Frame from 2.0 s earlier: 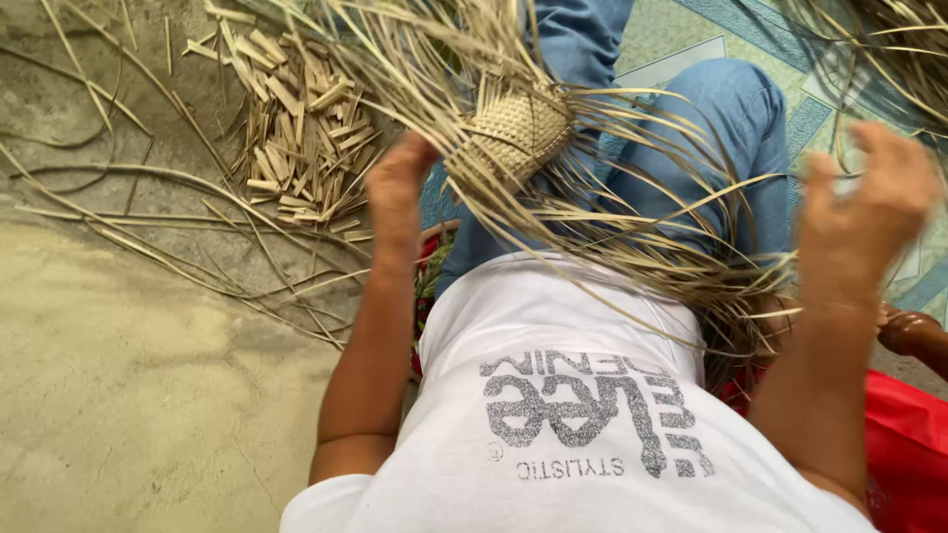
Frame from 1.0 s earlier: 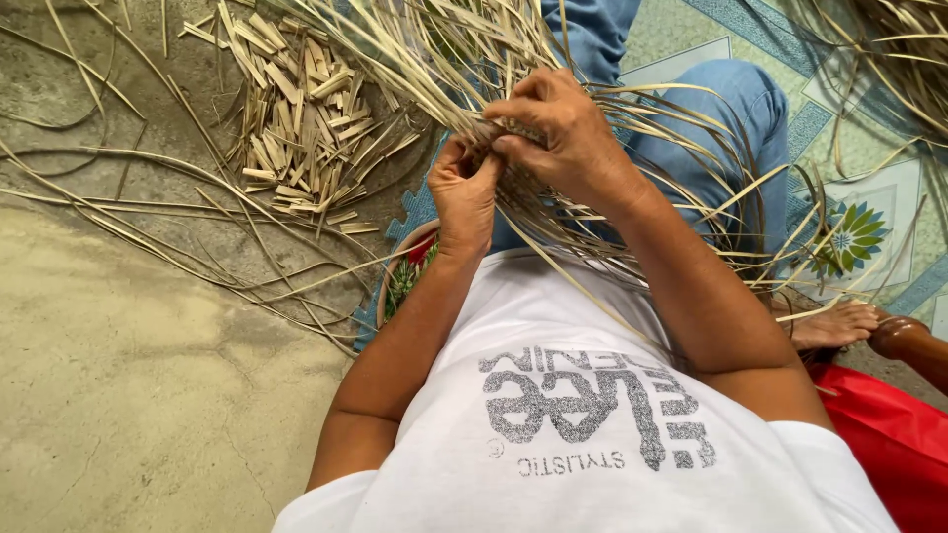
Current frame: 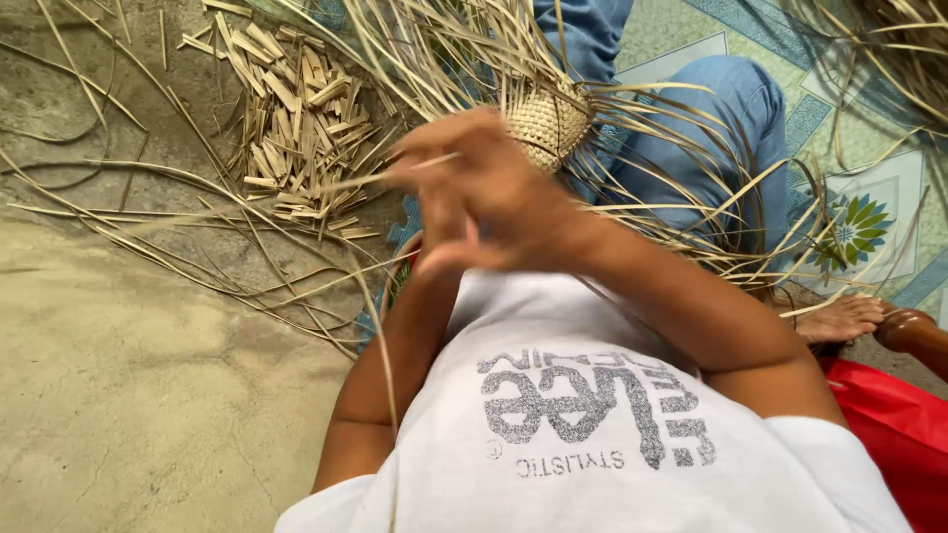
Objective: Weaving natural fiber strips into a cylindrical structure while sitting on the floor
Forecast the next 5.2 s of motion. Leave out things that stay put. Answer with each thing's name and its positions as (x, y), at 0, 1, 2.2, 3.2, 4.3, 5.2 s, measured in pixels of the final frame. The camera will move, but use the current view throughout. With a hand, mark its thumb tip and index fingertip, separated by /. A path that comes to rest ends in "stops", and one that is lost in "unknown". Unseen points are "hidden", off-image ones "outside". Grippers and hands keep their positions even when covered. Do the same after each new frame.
partly woven fiber basket with long loose strips: (539, 133) (514, 133) (505, 141) (506, 148) (527, 141) (522, 140)
left hand: (462, 144)/(462, 123) (469, 167)/(475, 172) (469, 160)/(475, 163) (469, 163)/(467, 159) (478, 164)/(470, 150) (481, 170)/(482, 165)
right hand: (409, 272)/(387, 183) (465, 165)/(471, 156) (418, 144)/(417, 148) (434, 149)/(425, 144) (472, 165)/(471, 140) (465, 172)/(454, 165)

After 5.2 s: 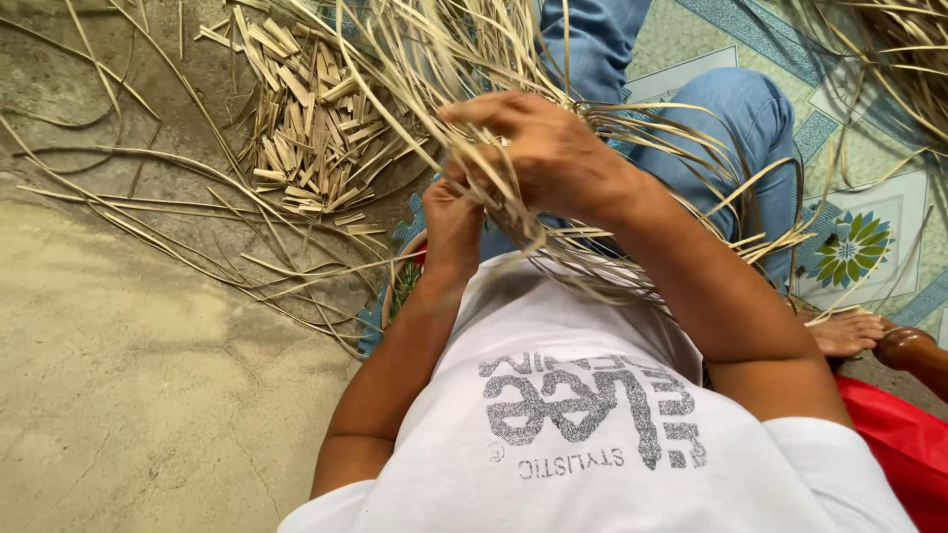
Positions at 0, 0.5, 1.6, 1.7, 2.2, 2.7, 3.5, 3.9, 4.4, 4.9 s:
partly woven fiber basket with long loose strips: (533, 148) (543, 148) (560, 154) (558, 153) (539, 153) (558, 154) (573, 115) (571, 123) (567, 130) (570, 136)
left hand: (491, 176)/(492, 171) (488, 162)/(488, 157) (496, 172)/(499, 167) (500, 170)/(504, 163) (394, 68)/(394, 69) (340, 119)/(362, 123) (521, 110)/(505, 40) (541, 147)/(535, 150) (541, 152)/(545, 141) (547, 151)/(550, 139)
right hand: (476, 178)/(465, 171) (504, 147)/(507, 147) (476, 260)/(479, 198) (464, 258)/(479, 205) (662, 298)/(646, 291) unknown

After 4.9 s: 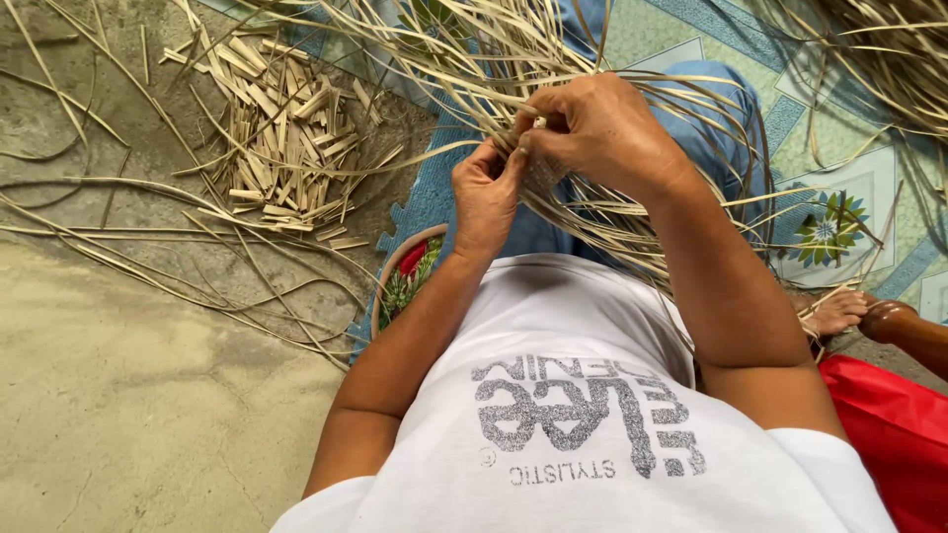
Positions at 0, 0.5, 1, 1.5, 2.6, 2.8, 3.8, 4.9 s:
partly woven fiber basket with long loose strips: (551, 136) (550, 129) (549, 117) (569, 111) (568, 128) (572, 127) (547, 131) (553, 138)
left hand: (529, 153)/(531, 140) (530, 150)/(532, 144) (537, 150)/(532, 140) (513, 155)/(507, 164) (546, 155)/(540, 147) (505, 218)/(493, 201) (500, 167)/(498, 171) (508, 170)/(516, 170)
right hand: (529, 139)/(531, 129) (525, 135)/(525, 125) (504, 103)/(499, 99) (463, 158)/(463, 173) (352, 306)/(360, 306) (426, 256)/(417, 238) (554, 165)/(549, 135) (537, 181)/(537, 177)

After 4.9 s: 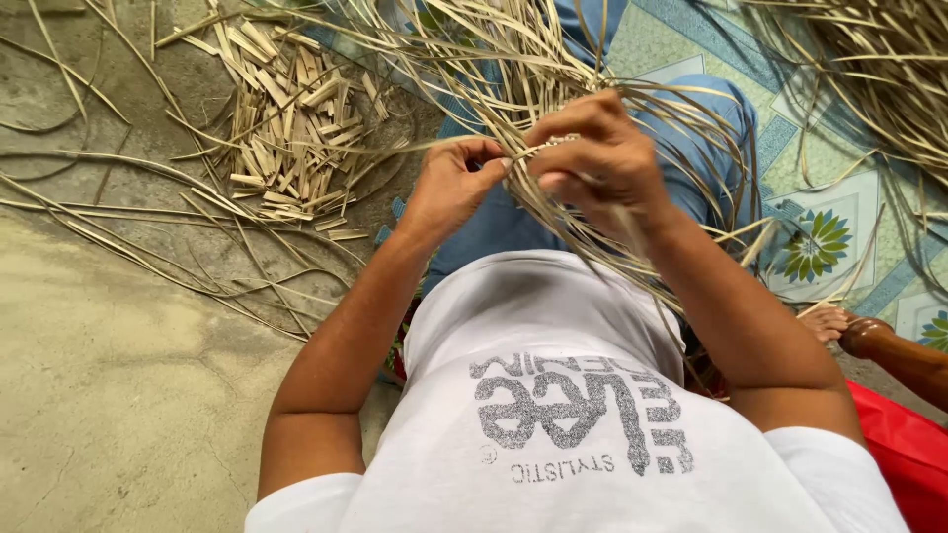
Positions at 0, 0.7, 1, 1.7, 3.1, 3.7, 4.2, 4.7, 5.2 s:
partly woven fiber basket with long loose strips: (551, 136) (555, 140) (556, 127) (570, 109) (557, 112) (579, 115) (582, 117) (574, 120) (583, 118)
left hand: (503, 166)/(511, 167) (503, 158)/(510, 155) (509, 151)/(518, 155) (504, 149)/(511, 138) (511, 152)/(511, 144) (524, 160)/(525, 149) (530, 145)/(530, 163) (536, 157)/(539, 155) (540, 166)/(538, 161)
right hand: (533, 180)/(534, 175) (543, 139)/(539, 83) (506, 146)/(502, 127) (516, 153)/(508, 159) (485, 110)/(491, 106) (527, 153)/(530, 134) (541, 183)/(528, 177) (517, 125)/(509, 95) (547, 163)/(549, 154)

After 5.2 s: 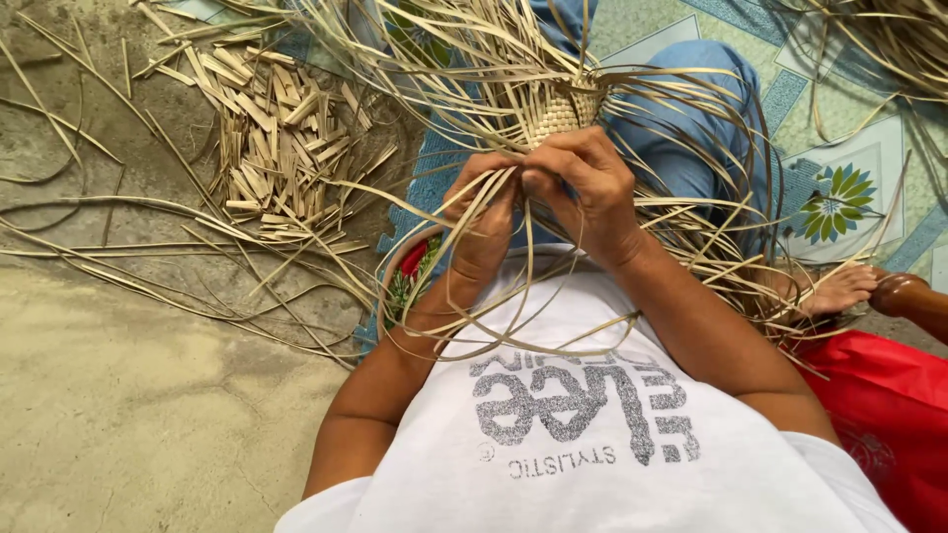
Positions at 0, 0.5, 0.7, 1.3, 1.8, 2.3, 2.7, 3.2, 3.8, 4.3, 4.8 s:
partly woven fiber basket with long loose strips: (554, 118) (552, 123) (551, 121) (552, 127) (559, 118) (544, 128) (548, 127) (553, 146) (481, 99) (507, 114) (524, 129)
left hand: (521, 170)/(517, 165) (512, 159)/(509, 156) (514, 157)/(515, 156) (526, 169)/(521, 158) (513, 145)/(516, 139) (507, 161)/(511, 165) (508, 138)/(503, 153) (510, 136)/(507, 142) (154, 15)/(181, 23) (474, 142)/(477, 149) (496, 146)/(498, 145)
right hand: (523, 167)/(524, 158) (529, 186)/(516, 181) (519, 182)/(511, 180) (505, 124)/(515, 121) (539, 187)/(535, 179) (529, 192)/(525, 175) (534, 217)/(527, 216) (530, 284)/(547, 274) (876, 261)/(898, 258) (530, 191)/(532, 187) (563, 146)/(586, 123)

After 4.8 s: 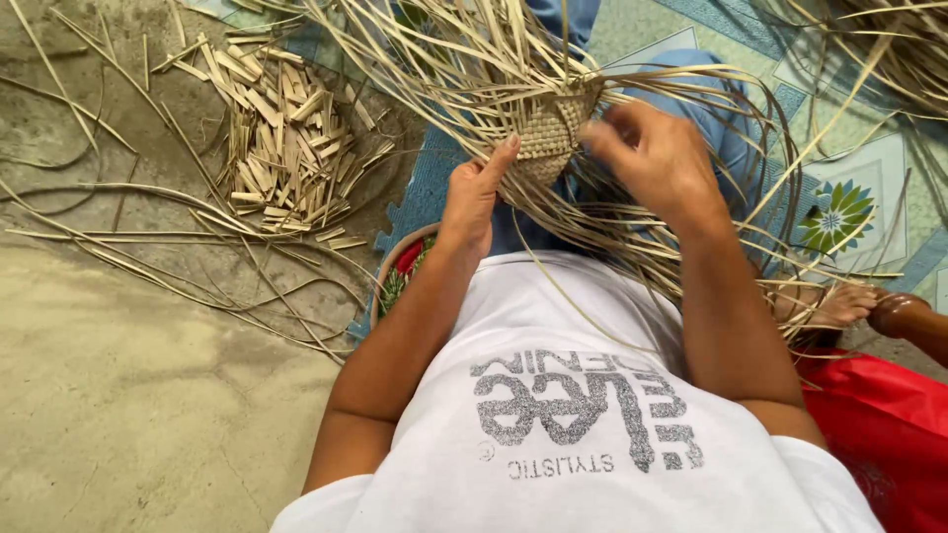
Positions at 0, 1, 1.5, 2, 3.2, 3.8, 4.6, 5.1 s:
partly woven fiber basket with long loose strips: (544, 133) (501, 69) (509, 78) (574, 107) (591, 121) (593, 109) (534, 76) (575, 71)
left hand: (515, 149)/(516, 147) (486, 108)/(480, 100) (538, 138)/(505, 123) (565, 153)/(542, 166) (556, 155)/(554, 145) (526, 130)/(553, 137) (393, 87)/(397, 43) (552, 117)/(563, 109)
right hand: (583, 152)/(606, 130) (558, 151)/(604, 42) unknown

